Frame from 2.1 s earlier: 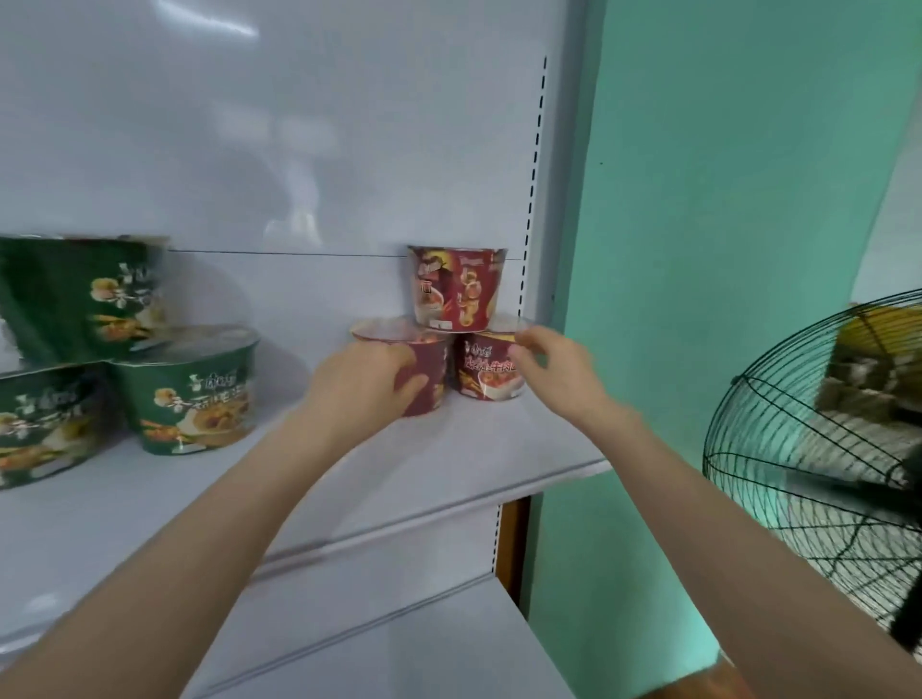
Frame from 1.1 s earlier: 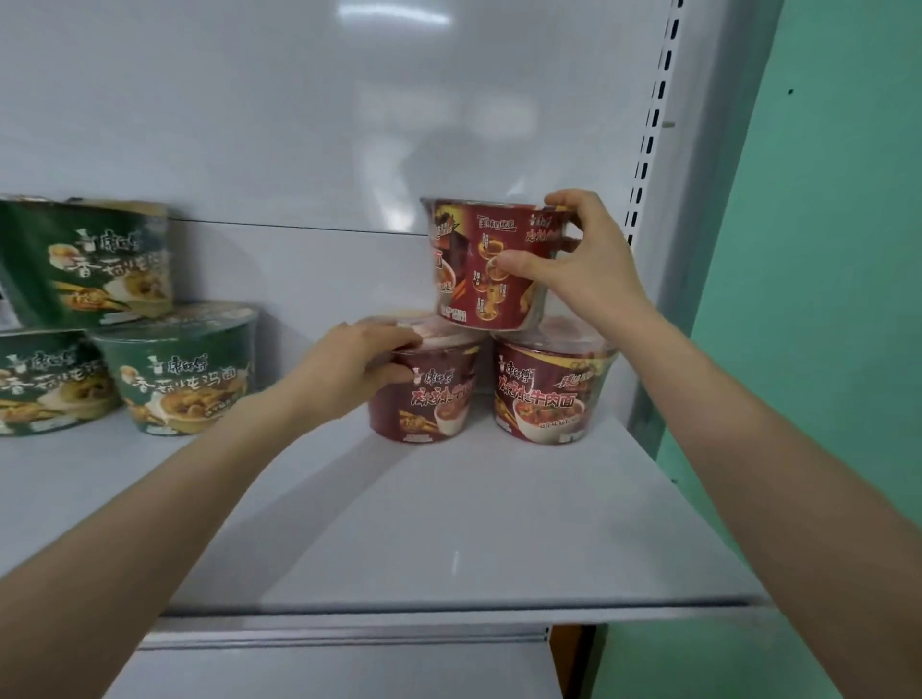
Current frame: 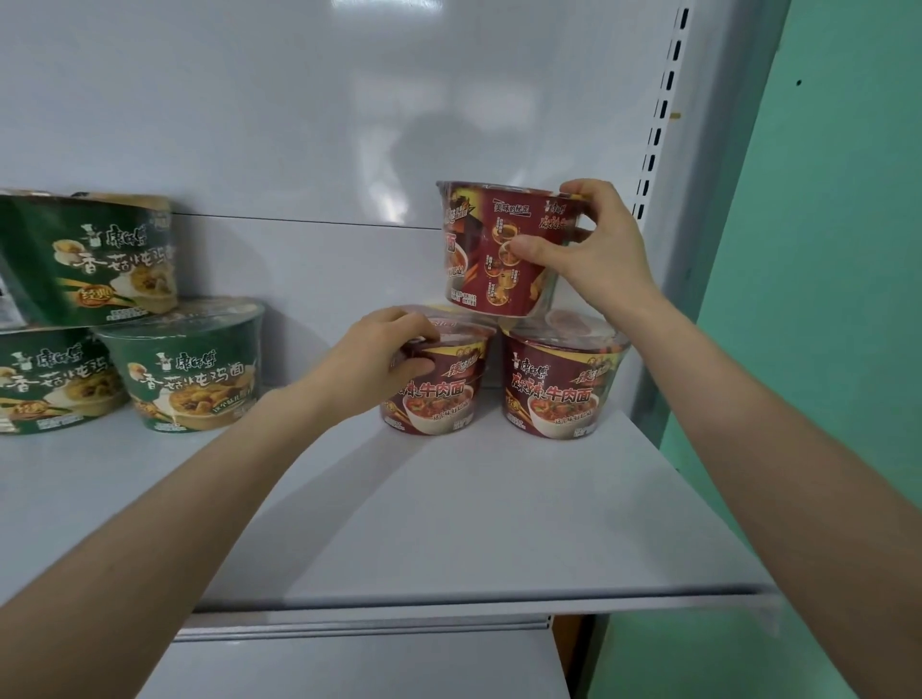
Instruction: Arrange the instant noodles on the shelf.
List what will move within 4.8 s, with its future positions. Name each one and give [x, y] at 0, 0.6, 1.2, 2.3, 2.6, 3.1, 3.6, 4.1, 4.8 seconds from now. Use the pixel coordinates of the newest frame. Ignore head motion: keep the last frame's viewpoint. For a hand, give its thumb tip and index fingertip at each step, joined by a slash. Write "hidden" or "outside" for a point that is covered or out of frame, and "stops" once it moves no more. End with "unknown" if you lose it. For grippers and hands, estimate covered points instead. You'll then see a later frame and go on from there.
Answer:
maroon instant noodle bowl: [509, 249] [482, 244] [461, 240] [475, 236] [499, 233] [477, 231] [511, 233] [488, 272] [489, 277]
left hand: [427, 361]/[432, 334] [497, 267]/[445, 225] [477, 265]/[427, 228] [536, 262]/[434, 216] [486, 273]/[436, 225] [528, 283]/[442, 232] [522, 352]/[476, 301] [511, 497]/[485, 464] [510, 497]/[484, 465]
right hand: [508, 235]/[557, 183] [565, 207]/[583, 168] [563, 371]/[542, 332] [493, 172]/[522, 159] [554, 174]/[548, 187] [508, 157]/[513, 146] [530, 167]/[546, 181] [470, 205]/[524, 244] [495, 214]/[505, 228]

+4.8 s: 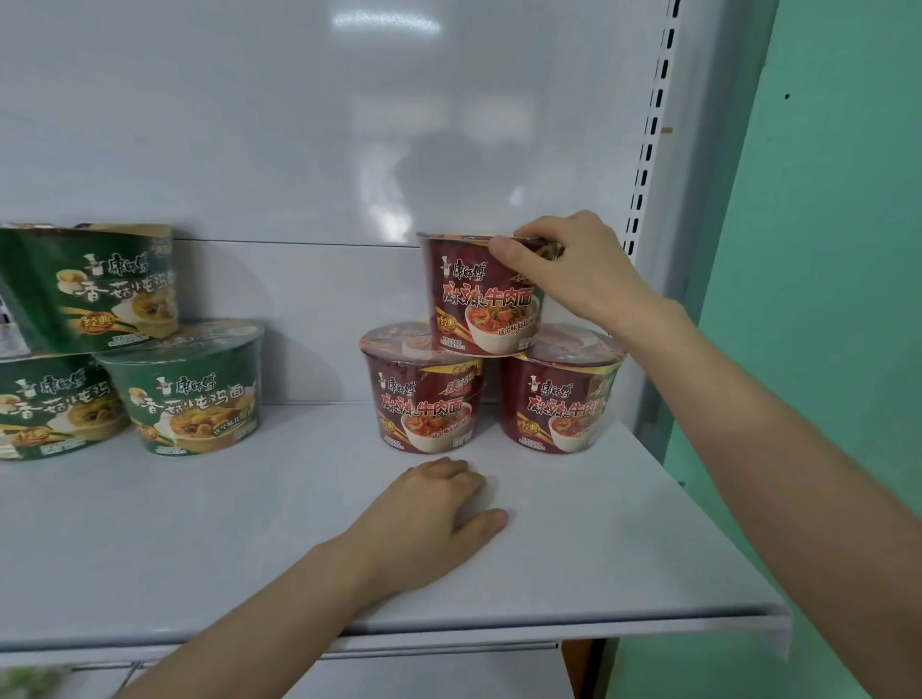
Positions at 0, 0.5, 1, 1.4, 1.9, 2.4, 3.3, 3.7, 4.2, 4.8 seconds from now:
green instant noodle bowl: [89, 287] [89, 287] [89, 287] [89, 287] [87, 284] [104, 258] [90, 245] [70, 245] [34, 226] [42, 224]
green instant noodle bowl: [58, 404] [58, 404] [58, 404] [58, 404] [36, 394] [45, 391] outside outside outside outside
green instant noodle bowl: [187, 389] [187, 389] [187, 389] [187, 389] [187, 389] [187, 389] [187, 389] [187, 389] [187, 389] [167, 394]
left hand: [508, 517]/[484, 483] [509, 514]/[478, 486] [316, 480]/[310, 452] outside/[3, 460] outside outside/[10, 358] outside/[26, 342] outside/[22, 317] outside outside
right hand: [487, 233]/[500, 246] [493, 236]/[516, 193] [269, 234]/[273, 235] [48, 233]/[68, 232] outside/[49, 179] [25, 217]/[59, 204] [2, 200]/[40, 190] outside/[14, 190] [82, 195]/[30, 163] [156, 377]/[180, 353]

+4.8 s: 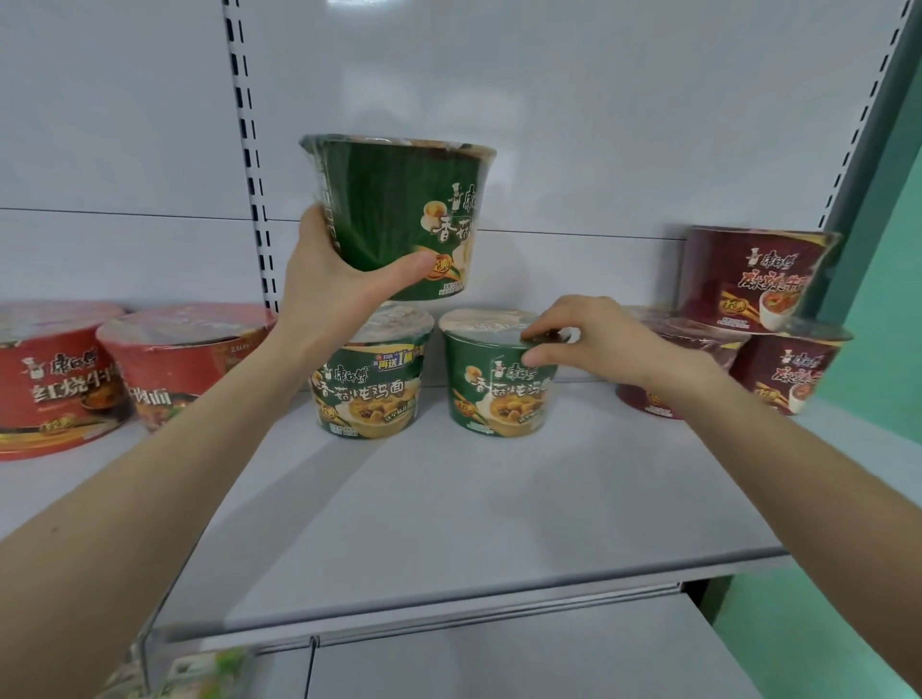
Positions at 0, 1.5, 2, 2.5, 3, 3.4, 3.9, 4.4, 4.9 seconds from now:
green instant noodle bowl: [401, 215] [394, 219] [391, 218] [408, 229] [420, 218] [420, 238] [440, 224] [429, 273] [431, 273]
left hand: [428, 249]/[355, 201] [419, 256]/[346, 210] [416, 253]/[344, 204] [433, 265]/[365, 211] [406, 253]/[384, 233] [414, 273]/[391, 243] [470, 449]/[458, 403] [466, 498]/[467, 446] [465, 499]/[467, 446]
right hand: [521, 357]/[516, 336] [546, 357]/[522, 326] [536, 356]/[521, 325] [521, 261]/[521, 224] [457, 154]/[465, 154] [473, 166]/[462, 141] [461, 172]/[472, 153] [441, 227]/[452, 207] [459, 232]/[460, 212]

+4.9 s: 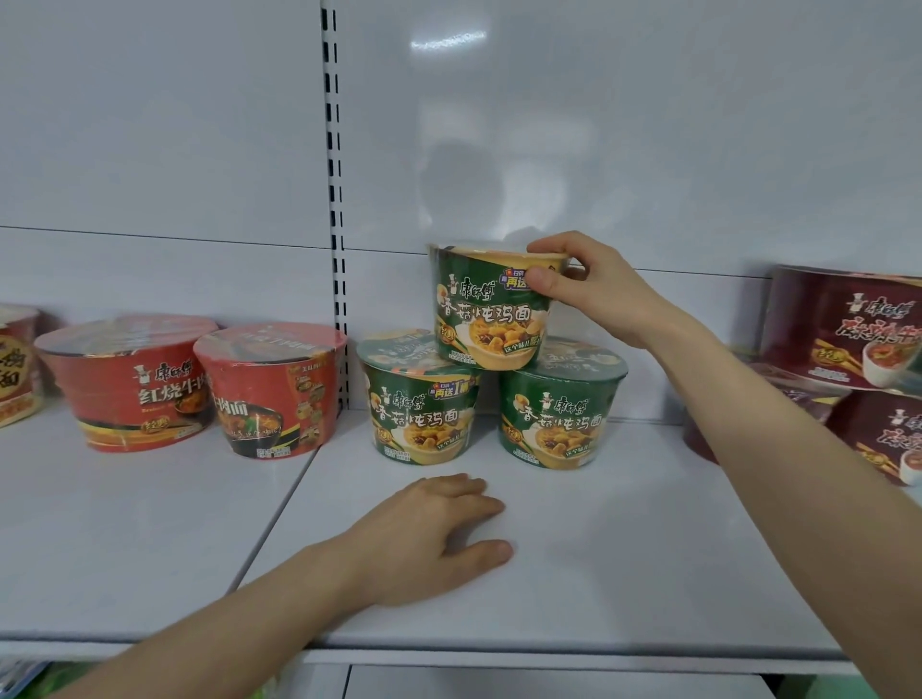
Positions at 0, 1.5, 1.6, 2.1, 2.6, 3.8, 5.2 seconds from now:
bright red instant noodle bowl: [272, 389] [272, 389] [272, 389] [230, 394] [221, 393] [127, 405] [127, 405]
bright red instant noodle bowl: [131, 382] [131, 382] [131, 382] [131, 382] [131, 382] [92, 383] [44, 384]
left hand: [514, 541]/[519, 484] [220, 519]/[219, 516] [154, 516]/[168, 508] [23, 532]/[96, 524] [21, 527]/[102, 521] [28, 525]/[97, 517] [27, 523]/[97, 515]
right hand: [524, 268]/[525, 248] [223, 270]/[226, 283] [187, 274]/[192, 286] [167, 336]/[222, 321] [230, 365]/[229, 353] [103, 354]/[120, 345] [115, 296]/[150, 311]

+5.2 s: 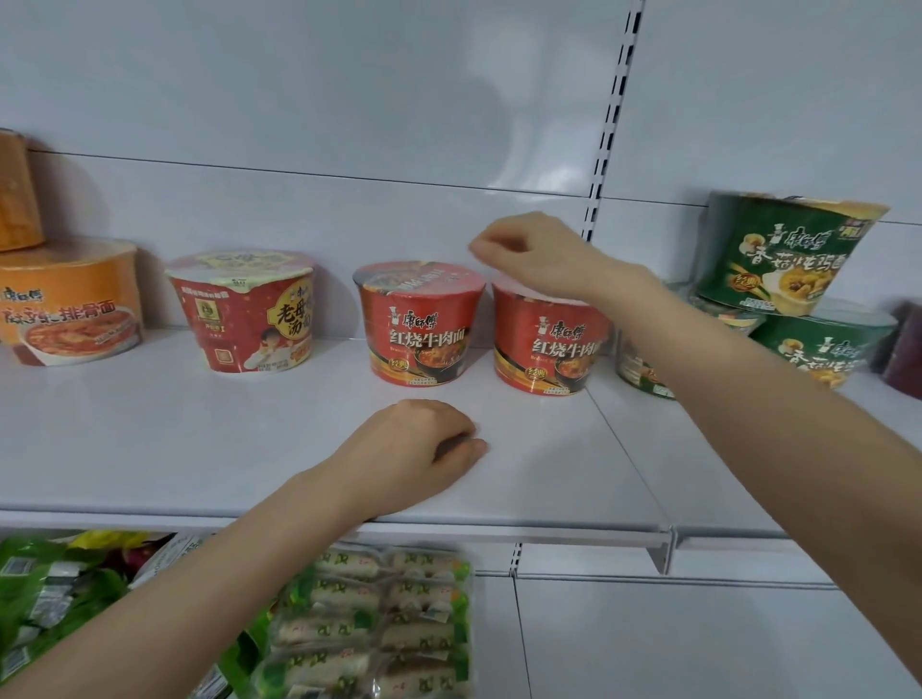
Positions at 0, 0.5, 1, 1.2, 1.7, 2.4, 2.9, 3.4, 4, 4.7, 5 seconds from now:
left hand: [488, 439]/[464, 438] [484, 417]/[459, 423] [427, 297]/[440, 291] [425, 291]/[443, 286] [426, 298]/[439, 295] [397, 426]/[381, 399] [108, 428]/[165, 386] [136, 420]/[109, 453] [130, 418]/[85, 452] [131, 418]/[119, 442] [131, 416]/[131, 436]
right hand: [471, 241]/[474, 257] [582, 314]/[564, 290] [569, 309]/[562, 290] [550, 305]/[545, 291] [550, 307]/[544, 294] [478, 256]/[469, 248] [264, 246]/[271, 233] [268, 280]/[273, 271] [233, 300]/[252, 273] [232, 299]/[232, 264] [232, 301]/[233, 265]

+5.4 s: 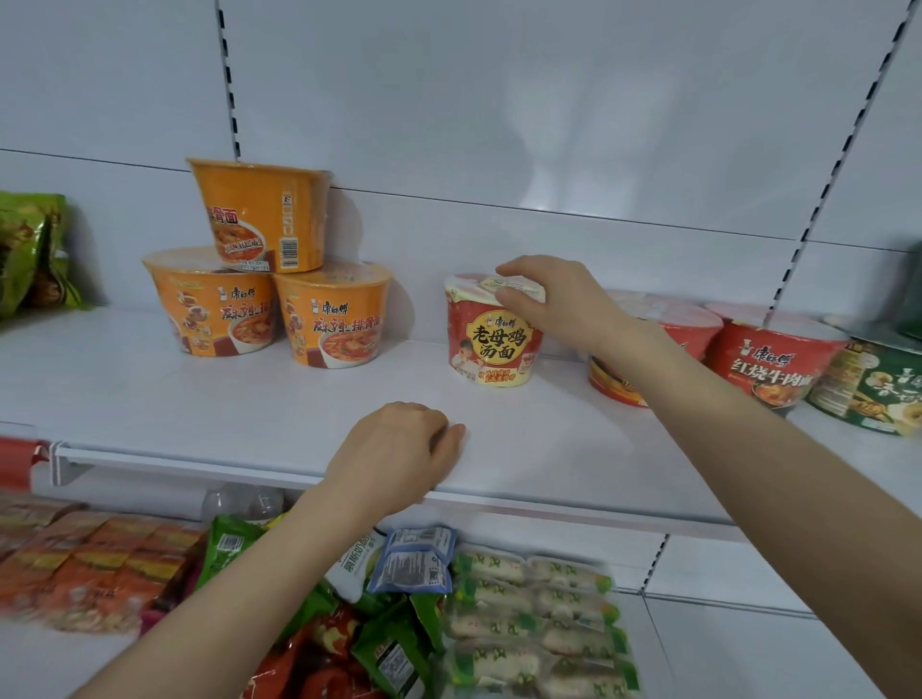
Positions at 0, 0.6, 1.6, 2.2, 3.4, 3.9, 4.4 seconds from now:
orange instant noodle bowl: [262, 215] [262, 215] [271, 211] [276, 187] [237, 175] [226, 179] [224, 176]
orange instant noodle bowl: [215, 303] [215, 303] [205, 304] [194, 298] [176, 298] stops
left hand: [463, 421]/[431, 452] [310, 407]/[311, 407] [218, 287]/[228, 254] [171, 275]/[193, 265] [223, 196]/[193, 145] [210, 196]/[177, 149] [208, 195]/[173, 148]
right hand: [499, 284]/[495, 261] [357, 259]/[356, 248] [247, 180]/[274, 155] [257, 148]/[283, 127] [230, 127]/[245, 108] [360, 301]/[365, 278] [319, 293]/[339, 277]

